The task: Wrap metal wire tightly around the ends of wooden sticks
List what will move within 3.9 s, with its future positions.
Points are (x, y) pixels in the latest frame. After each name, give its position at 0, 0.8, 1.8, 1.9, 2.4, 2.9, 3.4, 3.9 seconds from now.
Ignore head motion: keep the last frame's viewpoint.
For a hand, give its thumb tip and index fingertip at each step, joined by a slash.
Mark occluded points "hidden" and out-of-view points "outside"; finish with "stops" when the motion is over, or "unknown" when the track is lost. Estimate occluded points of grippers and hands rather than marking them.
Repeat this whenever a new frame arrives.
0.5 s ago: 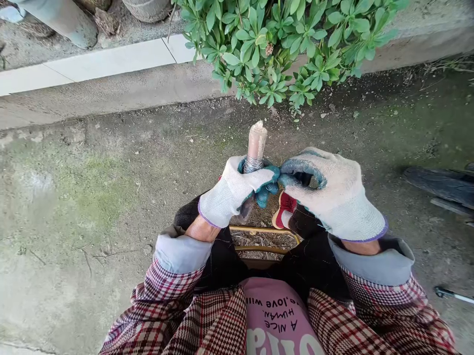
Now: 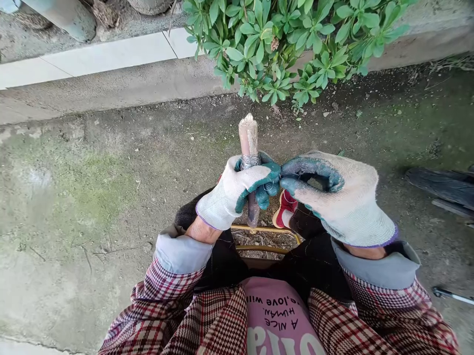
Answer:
thick wooden stick with wire coil: (251, 171) (254, 169) (254, 171) (256, 171) (258, 172) (251, 176) (236, 166) (230, 165)
thin metal wire: (280, 177) (286, 172) (280, 173) (281, 173) (288, 170) (293, 163) (282, 181) (273, 167)
left hand: (282, 165)/(270, 170) (286, 180)/(274, 173) (279, 175)/(270, 166) (277, 177)/(270, 165) (280, 182)/(273, 176) (279, 181)/(275, 173) (263, 131)/(244, 152) (254, 131)/(239, 151)
right hand: (283, 182)/(279, 178) (284, 181)/(280, 167) (284, 180)/(278, 166) (285, 177)/(277, 170) (294, 162)/(288, 160) (320, 139)/(305, 134) (330, 139)/(330, 174) (279, 168)/(279, 172)

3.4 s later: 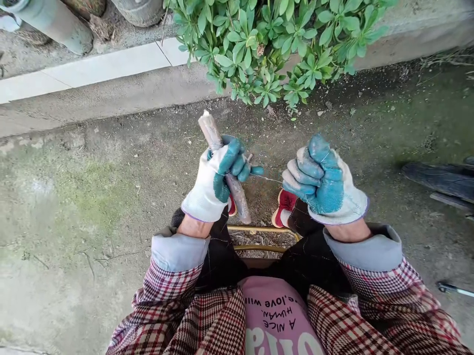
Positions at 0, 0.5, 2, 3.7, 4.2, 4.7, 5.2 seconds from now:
thick wooden stick with wire coil: (225, 168) (219, 167) (157, 145) (184, 157) (187, 162) (158, 258) outside
thinner wooden stick with wire coil: hidden hidden (243, 148) (243, 170) (248, 177) (246, 205) (237, 297)
thin metal wire: (270, 179) (263, 167) hidden hidden hidden (208, 240) outside
left hand: (247, 133)/(233, 154) (239, 134)/(228, 153) (157, 127)/(161, 147) (185, 139)/(186, 153) (192, 141)/(187, 156) (162, 236)/(175, 211) outside
right hand: (309, 138)/(315, 172) (271, 168)/(271, 172) (319, 160)/(318, 161) (240, 165)/(244, 164) (243, 166)/(246, 168) (225, 210)/(233, 193) outside/(214, 343)

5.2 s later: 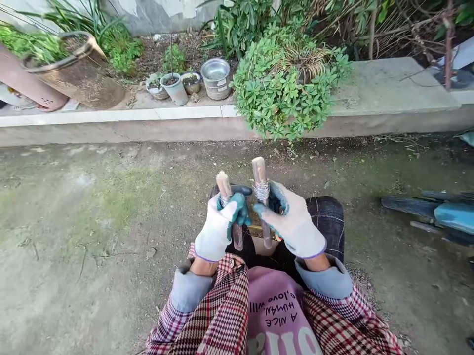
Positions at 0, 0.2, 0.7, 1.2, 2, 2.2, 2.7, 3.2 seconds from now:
thick wooden stick with wire coil: (231, 210) (227, 217) (230, 237) (226, 265) (228, 284) (214, 253) (217, 245) (228, 243)
thinner wooden stick with wire coil: (263, 202) (260, 209) (261, 213) (280, 218) (291, 219) (288, 230) (277, 244) hidden
thin metal wire: (248, 212) (247, 223) (248, 219) (258, 239) (263, 244) (251, 230) (245, 246) (243, 237)
left hand: (245, 194)/(245, 201) (244, 203)/(239, 211) (245, 220)/(230, 227) (229, 250)/(220, 255) (228, 271)/(218, 280) (205, 232)/(200, 245) (217, 230)/(212, 243) (237, 241)/(235, 241)
right hand: (255, 208)/(257, 195) (254, 221)/(253, 201) (260, 222)/(258, 210) (275, 229)/(279, 226) (275, 221)/(275, 211) (280, 227)/(277, 222) (275, 238)/(272, 234) (242, 234)/(239, 235)

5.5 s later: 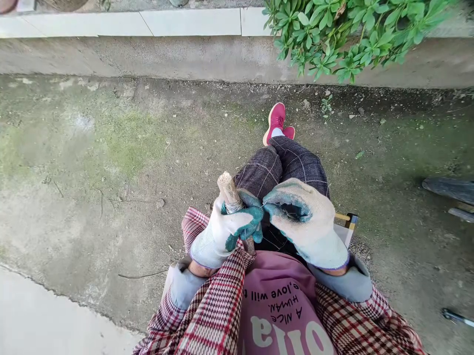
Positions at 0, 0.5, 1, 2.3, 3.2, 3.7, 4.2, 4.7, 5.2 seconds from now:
thick wooden stick with wire coil: (238, 214) (235, 213) (237, 211) (237, 215) (249, 227) (246, 216) (255, 209) (265, 197) (260, 191)
thin metal wire: (263, 206) (264, 208) (264, 201) (264, 201) (269, 199) (274, 207) (286, 206) (292, 201) (290, 191)
left hand: (259, 211)/(252, 213) (265, 222)/(257, 216) (264, 211)/(257, 204) (262, 215)/(257, 211) (265, 215)/(267, 208) (270, 217)/(270, 211) (283, 212)/(275, 205) (287, 198)/(281, 197) (280, 178)/(268, 188)
right hand: (267, 210)/(264, 208) (268, 213)/(267, 207) (271, 207)/(266, 202) (275, 190)/(269, 197) (274, 193)/(274, 204) (278, 209)/(277, 208) (288, 213)/(289, 206) (297, 199)/(297, 193) (300, 189)/(300, 191)

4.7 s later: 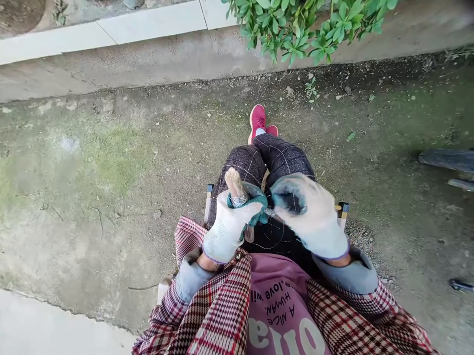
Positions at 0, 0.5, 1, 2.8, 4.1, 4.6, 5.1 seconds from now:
thick wooden stick with wire coil: (241, 204) (231, 201) (203, 201) (235, 202) (237, 205) (241, 208) (238, 216)
thin metal wire: (269, 205) (263, 196) (239, 200) (261, 205) (265, 210) (267, 210) (262, 204)
left hand: (263, 203)/(258, 201) (249, 185)/(241, 195) (176, 162)/(194, 182) (253, 207)/(253, 205) (258, 207)/(255, 205) (259, 207)/(259, 203) (255, 213)/(254, 213)
right hand: (275, 202)/(272, 196) (274, 192)/(275, 193) (271, 214)/(275, 214) (268, 209)/(261, 197) (266, 208)/(265, 208) (270, 197)/(272, 204) (272, 212)/(261, 214)

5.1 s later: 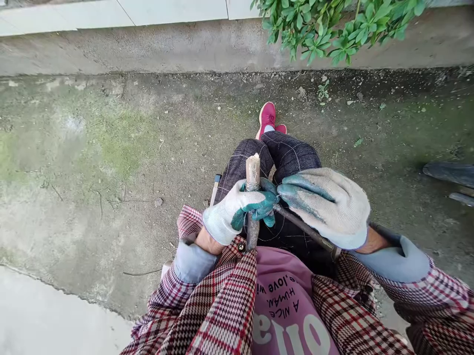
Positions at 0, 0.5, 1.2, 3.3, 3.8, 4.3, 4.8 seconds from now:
thick wooden stick with wire coil: (253, 202) (251, 204) (246, 193) (252, 212) (251, 205) (249, 204) (246, 202)
thin metal wire: (278, 192) (275, 196) (278, 189) hidden (275, 205) stops
left hand: (272, 199)/(267, 201) (269, 196)/(264, 206) (273, 194)/(266, 192) (274, 210)/(274, 203) (272, 207)/(270, 205) (271, 211)/(268, 208) (269, 206)/(264, 203)
right hand: (287, 200)/(275, 202) (279, 199)/(274, 199) (291, 198)/(284, 195) (276, 205)/(284, 211) (282, 207)/(266, 199) (280, 200)/(270, 198) (281, 201)/(269, 196)

